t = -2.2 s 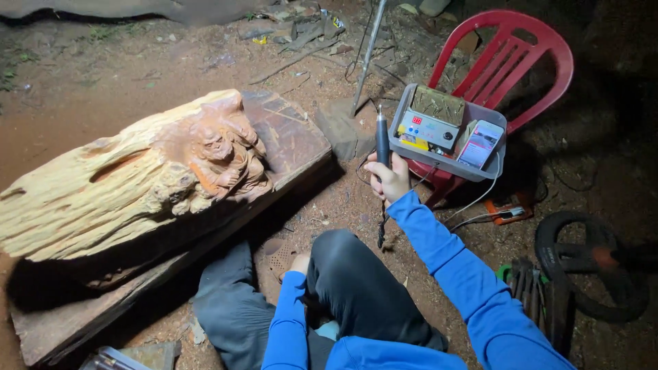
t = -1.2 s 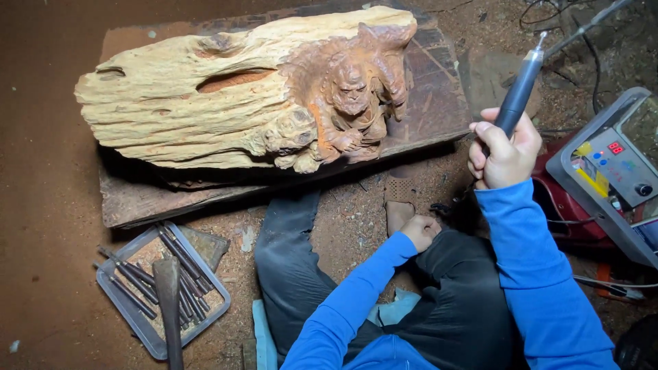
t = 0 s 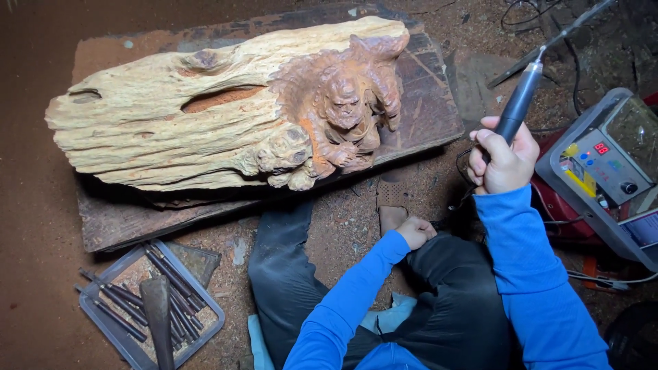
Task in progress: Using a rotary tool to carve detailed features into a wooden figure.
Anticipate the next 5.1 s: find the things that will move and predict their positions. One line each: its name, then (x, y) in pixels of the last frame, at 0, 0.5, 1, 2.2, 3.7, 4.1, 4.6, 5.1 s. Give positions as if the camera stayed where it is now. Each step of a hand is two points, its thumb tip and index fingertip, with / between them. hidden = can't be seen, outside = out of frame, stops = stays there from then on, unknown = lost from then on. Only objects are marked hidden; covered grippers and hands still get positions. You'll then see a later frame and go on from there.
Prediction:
dark pen-shaped rotary carving tool: (516, 107) (518, 109) (510, 102) (489, 103) (497, 133) (413, 155) (356, 135) (352, 129)
left hand: (430, 235)/(434, 237) (418, 233)/(415, 239) (412, 216)/(409, 226) (414, 220)/(412, 227) (420, 242)/(416, 248) (394, 187)/(395, 181) (357, 134)/(362, 138) (354, 135)/(358, 132)
right hand: (487, 136)/(490, 121) (489, 137)/(493, 121) (478, 124)/(482, 114) (462, 128)/(466, 116) (473, 157)/(482, 136) (401, 181)/(425, 137) (357, 161)/(358, 122) (350, 151)/(354, 115)

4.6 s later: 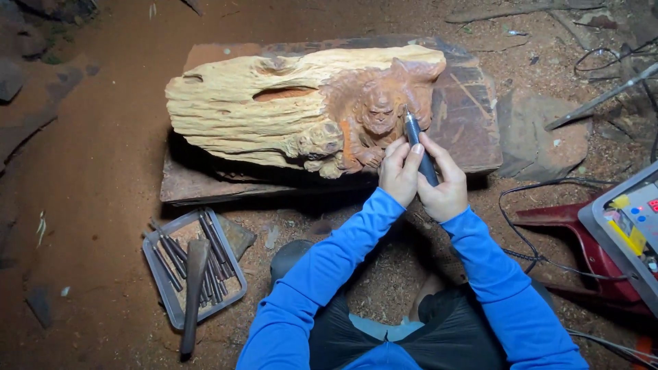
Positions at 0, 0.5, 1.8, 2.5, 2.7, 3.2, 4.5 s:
dark pen-shaped rotary carving tool: (418, 147) (416, 142) (416, 141) (413, 140) (414, 140) (412, 139) (412, 134)
right hand: (414, 170)/(423, 136) (410, 160)/(421, 130) (410, 157)/(421, 128) (408, 157)/(419, 126) (409, 157)/(419, 127) (410, 158)/(418, 126) (410, 153)/(414, 120)

